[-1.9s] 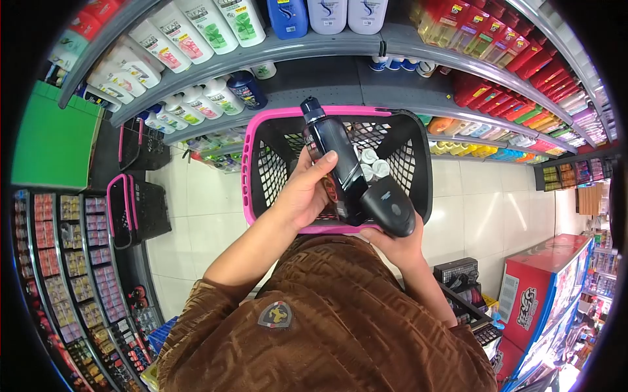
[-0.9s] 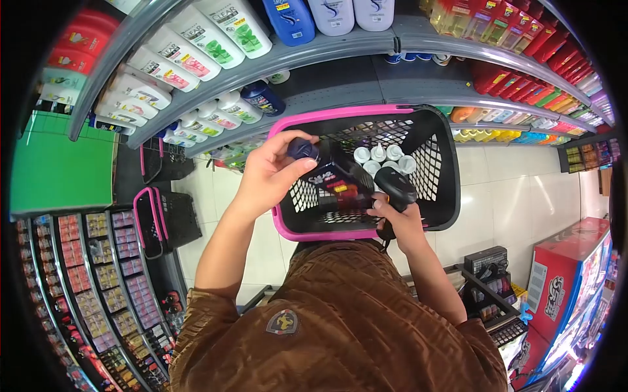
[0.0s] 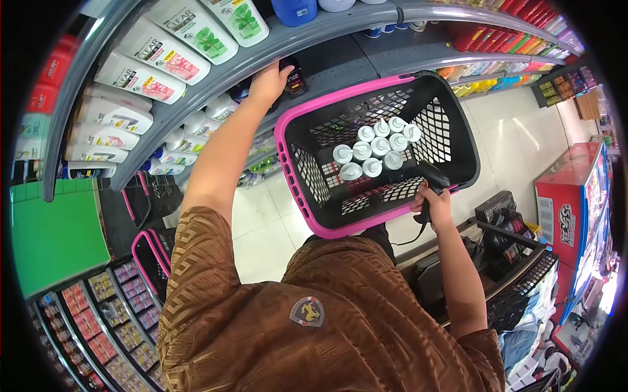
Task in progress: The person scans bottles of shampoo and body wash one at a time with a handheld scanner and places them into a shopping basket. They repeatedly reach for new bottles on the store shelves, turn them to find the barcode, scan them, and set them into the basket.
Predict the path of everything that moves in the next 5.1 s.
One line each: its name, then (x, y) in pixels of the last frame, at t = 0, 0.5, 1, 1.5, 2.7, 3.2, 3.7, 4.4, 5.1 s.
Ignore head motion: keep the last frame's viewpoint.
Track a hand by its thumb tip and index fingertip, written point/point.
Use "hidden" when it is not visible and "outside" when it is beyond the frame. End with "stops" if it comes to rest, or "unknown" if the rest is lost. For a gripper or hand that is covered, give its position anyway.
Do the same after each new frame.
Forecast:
black handheld barcode scanner: (432, 177) (433, 176) (434, 176) (435, 175) (463, 178) (453, 154) (432, 151) (436, 196) (451, 222)
dark CLEAR bottle with red label: (292, 78) (284, 77) (283, 80) (280, 79) (275, 77) stops
dark CLEAR bottle with green label: hidden hidden hidden hidden (401, 176) (421, 178) (409, 186) (377, 178) (389, 182)
left hand: (294, 68)/(282, 50) (276, 55)/(266, 43) (274, 48)/(267, 38) (273, 53)/(268, 41) (399, 185)/(400, 172) (421, 188)/(418, 177) (366, 135)/(363, 142) (341, 173)/(386, 157) (356, 176)/(400, 161)
right hand: (421, 188)/(420, 189) (423, 186)/(421, 189) (424, 185)/(422, 189) (424, 184)/(422, 190) (457, 191)/(455, 188) (446, 174)/(448, 169) (432, 196)/(414, 156) (438, 229)/(428, 197) (453, 253)/(447, 212)

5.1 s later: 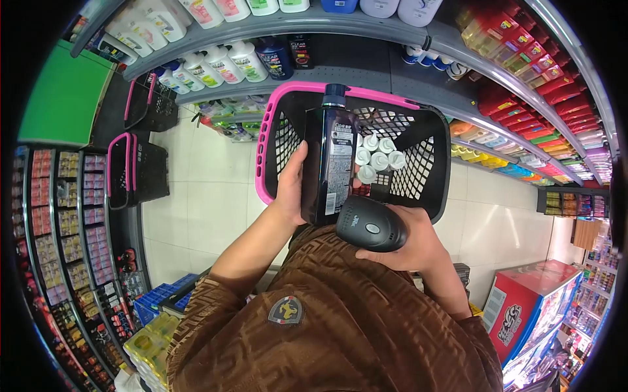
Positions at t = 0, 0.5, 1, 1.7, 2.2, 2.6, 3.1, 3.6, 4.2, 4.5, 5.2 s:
black handheld barcode scanner: (371, 224) (423, 208) (435, 196) (444, 203) (419, 207) (411, 209) (403, 206) (399, 210) (393, 213) (402, 188) (399, 187)
dark CLEAR bottle with green label: (329, 160) (364, 171) (394, 172) (387, 180) (358, 179) (351, 173) (346, 166) (343, 171) (336, 174) (340, 165) (345, 159)
left hand: (301, 139)/(349, 149) (379, 167)/(371, 152) (397, 173)/(394, 145) (368, 142)/(400, 153) (330, 135)/(372, 140) (317, 129)/(364, 134) (314, 122)/(363, 129) (312, 125)/(360, 134) (302, 129)/(353, 137) (307, 132)/(349, 134) (321, 133)/(349, 137)
right hand: (359, 256)/(372, 214) (402, 235)/(413, 203) (415, 219)/(423, 196) (428, 222)/(431, 204) (399, 238)/(406, 207) (390, 241)/(400, 201) (381, 240)/(393, 198) (376, 244)/(388, 199) (370, 247)/(382, 201) (376, 217)/(387, 188) (368, 214)/(381, 186)

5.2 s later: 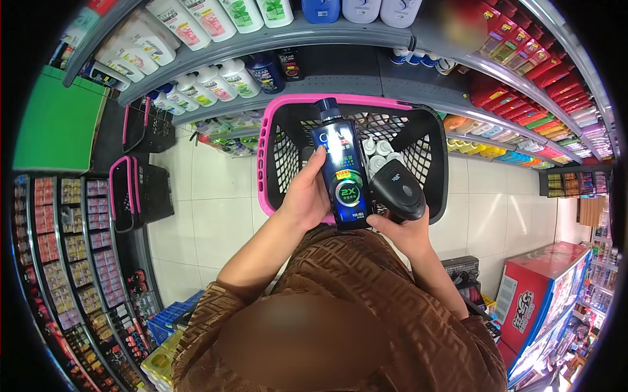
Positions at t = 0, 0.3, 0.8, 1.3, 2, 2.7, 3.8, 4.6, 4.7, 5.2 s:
black handheld barcode scanner: (397, 191) (384, 190) (355, 180) (351, 183) (389, 188) (380, 196) (382, 196) (383, 199) stops
dark CLEAR bottle with green label: (342, 170) (331, 169) (308, 166) (296, 176) (296, 73) (292, 74) stops
left hand: (317, 146)/(344, 146) (301, 148)/(330, 145) (265, 149)/(295, 140) (254, 151)/(259, 134) (298, 76)/(293, 60) (292, 62)/(285, 41) (287, 59)/(287, 39) (273, 124)/(274, 118) (276, 146)/(276, 141) (287, 158)/(289, 155)
right hand: (369, 221)/(379, 192) (353, 220)/(365, 187) (322, 208)/(335, 175) (324, 211)/(332, 177) (372, 197)/(376, 196) (367, 203)/(373, 195) (367, 206)/(370, 199) (369, 206)/(374, 197) stops

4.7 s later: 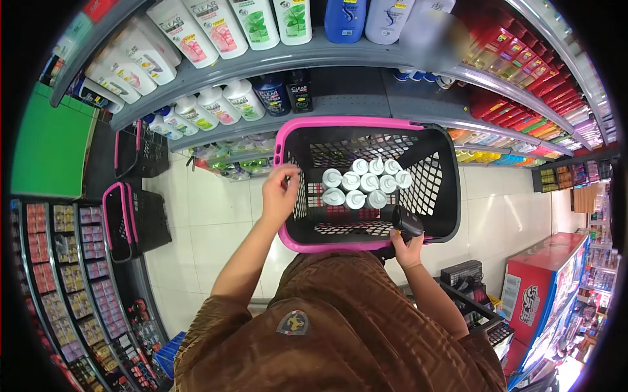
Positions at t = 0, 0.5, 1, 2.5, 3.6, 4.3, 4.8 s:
black handheld barcode scanner: (407, 222) (409, 221) (410, 213) (423, 216) (404, 207) (382, 204) (318, 253)
white CLEAR pump bottle with lime label: (334, 198) (334, 198) (334, 198) (338, 197) (391, 219) (334, 188) (270, 206)
left hand: (295, 176)/(296, 170) (306, 188)/(307, 184) (340, 193)/(340, 186) (342, 205)/(337, 190) (388, 218)/(382, 194) (325, 192)/(318, 159) (236, 178)/(292, 171)
right hand: (392, 233)/(397, 222) (394, 230)/(397, 221) (398, 221)/(398, 223) (413, 225)/(413, 222) (408, 196)/(387, 207) (372, 222)/(363, 219) (314, 285)/(317, 254)

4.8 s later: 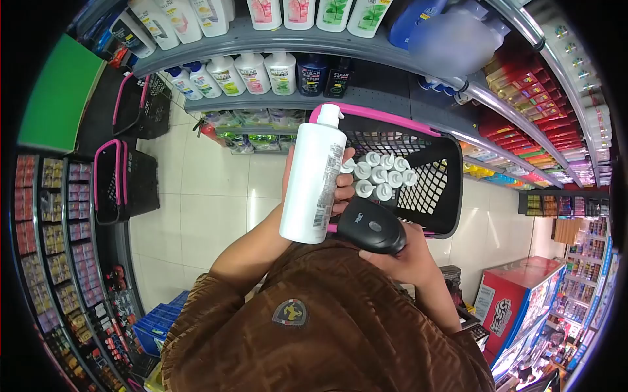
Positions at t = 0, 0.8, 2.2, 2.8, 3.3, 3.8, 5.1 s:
black handheld barcode scanner: (371, 226) (337, 242) (444, 197) (406, 208) (444, 201) (442, 220) (444, 220)
white CLEAR pump bottle with lime label: (314, 178) (302, 183) (358, 173) (352, 217) (412, 174) (404, 98) (367, 83)
left hand: (290, 145)/(352, 149) (285, 148)/(340, 155) (372, 174)/(346, 143) (307, 193)/(327, 171) (402, 194)/(416, 157) (399, 103)/(415, 88) (368, 79)/(378, 60)
right hand: (365, 255)/(368, 227) (338, 262)/(342, 236) (429, 218)/(429, 203) (390, 242)/(391, 215) (425, 216)/(430, 202) (431, 227)/(432, 225) (433, 224)/(432, 223)

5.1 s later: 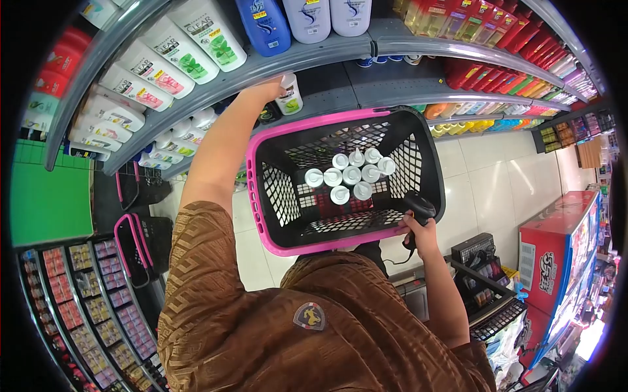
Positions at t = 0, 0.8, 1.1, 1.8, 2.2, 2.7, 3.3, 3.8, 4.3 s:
black handheld barcode scanner: (419, 208) (419, 208) (419, 207) (419, 206) (418, 206) (419, 207) (326, 202) (290, 217) (313, 233)
left hand: (283, 94)/(286, 70) (284, 109)/(289, 91) (280, 80)/(275, 67) (281, 81)/(274, 69) (280, 82)/(275, 68) (280, 81)/(274, 67) (329, 227)/(335, 210) (304, 223)/(305, 222) (328, 241)/(328, 240)
right hand: (405, 217)/(406, 215) (405, 218)/(406, 216) (406, 217)/(407, 215) (406, 217)/(407, 215) (406, 216)/(407, 215) (406, 216)/(407, 215) (322, 234)/(332, 205) (378, 217)/(382, 205) (391, 169)/(386, 161)

